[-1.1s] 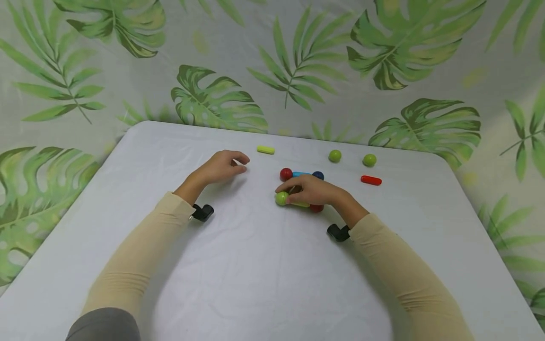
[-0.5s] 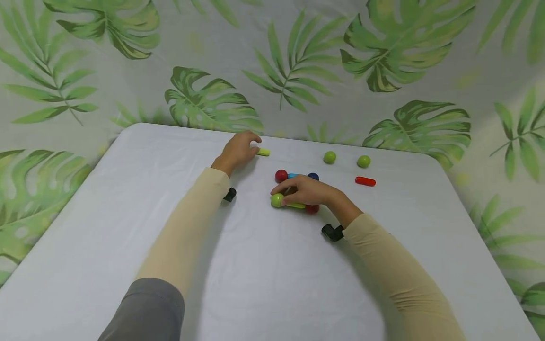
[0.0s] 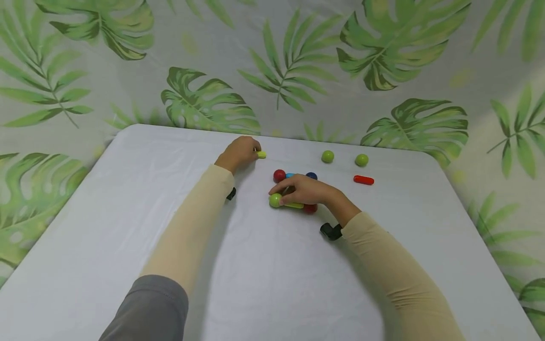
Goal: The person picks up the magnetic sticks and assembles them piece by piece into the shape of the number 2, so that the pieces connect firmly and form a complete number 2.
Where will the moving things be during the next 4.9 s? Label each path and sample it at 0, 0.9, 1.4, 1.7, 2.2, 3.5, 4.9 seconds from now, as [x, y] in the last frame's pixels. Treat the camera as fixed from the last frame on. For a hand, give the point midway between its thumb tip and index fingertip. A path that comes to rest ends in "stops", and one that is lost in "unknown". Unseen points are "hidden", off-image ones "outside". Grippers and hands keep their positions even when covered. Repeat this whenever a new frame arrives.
yellow-green magnetic stick: [260, 154] [242, 163] [243, 176] [247, 197] [254, 209] [270, 216] [275, 218]
left hand: [262, 154] [245, 165] [248, 177] [252, 196] [259, 207] [275, 214] [271, 208]

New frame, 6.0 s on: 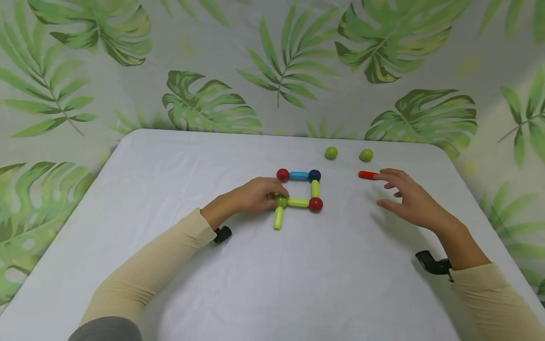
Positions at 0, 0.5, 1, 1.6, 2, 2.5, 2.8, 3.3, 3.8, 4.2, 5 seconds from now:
green magnetic ball: [331, 153] [331, 153] [331, 153] [331, 153] [331, 153] [331, 153] [331, 153] [331, 154] [334, 157] [346, 162] [363, 208]
right hand: [377, 191] [392, 189] [388, 188] [383, 184] [367, 168] [342, 149] [335, 152] [334, 153] [334, 155] [346, 163] [363, 209]

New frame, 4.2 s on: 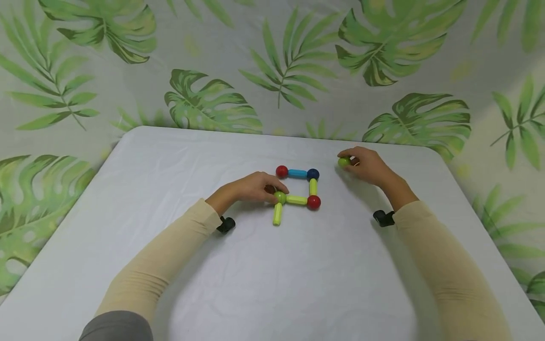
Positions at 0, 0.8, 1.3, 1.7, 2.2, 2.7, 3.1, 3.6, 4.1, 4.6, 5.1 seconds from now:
green magnetic ball: [344, 162] [360, 206] [338, 226] [335, 229] [318, 235] [295, 234] [287, 231] [282, 230] [280, 230] [278, 224] [278, 221]
right hand: [344, 163] [360, 208] [339, 226] [335, 230] [320, 235] [297, 233] [291, 231] [287, 229] [284, 229] [283, 224] [283, 220]

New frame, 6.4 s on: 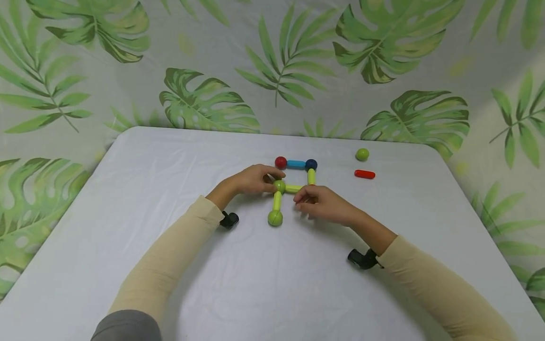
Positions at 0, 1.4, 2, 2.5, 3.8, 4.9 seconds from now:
red magnetic stick: [364, 174] [364, 174] [364, 174] [364, 174] [377, 180] [369, 211]
left hand: [284, 185] [281, 217] stops
right hand: [300, 205] [394, 186] [385, 175] [365, 174] [377, 181] [369, 213]

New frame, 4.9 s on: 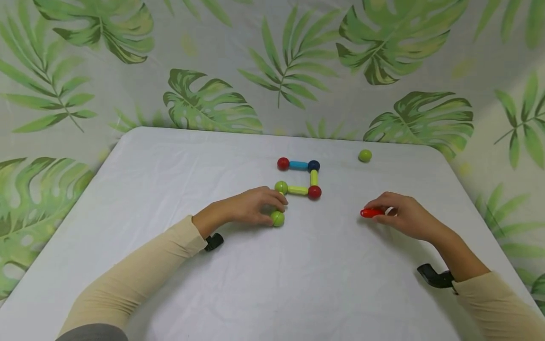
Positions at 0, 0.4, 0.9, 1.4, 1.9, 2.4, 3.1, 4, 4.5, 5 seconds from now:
red magnetic stick: [371, 212] [351, 220] [337, 226] [321, 224] [309, 222] [301, 221] [296, 219] stops
right hand: [371, 215] [351, 222] [337, 225] [320, 224] [308, 223] [301, 221] [296, 219] [296, 220] [330, 196] [376, 167]

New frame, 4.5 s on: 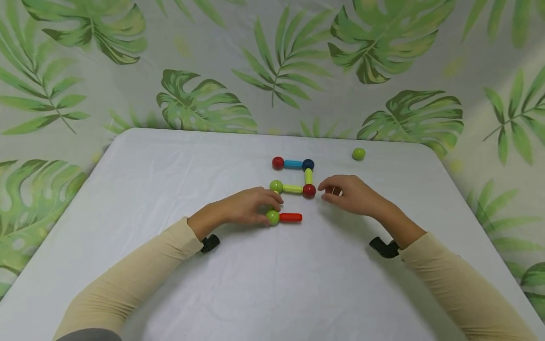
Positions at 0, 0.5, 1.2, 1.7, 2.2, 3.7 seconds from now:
green magnetic ball: [359, 153] [359, 153] [359, 155] [358, 155] [361, 158] [393, 187]
right hand: [324, 195] [369, 165] [362, 156] [357, 155] [361, 158] [390, 186]

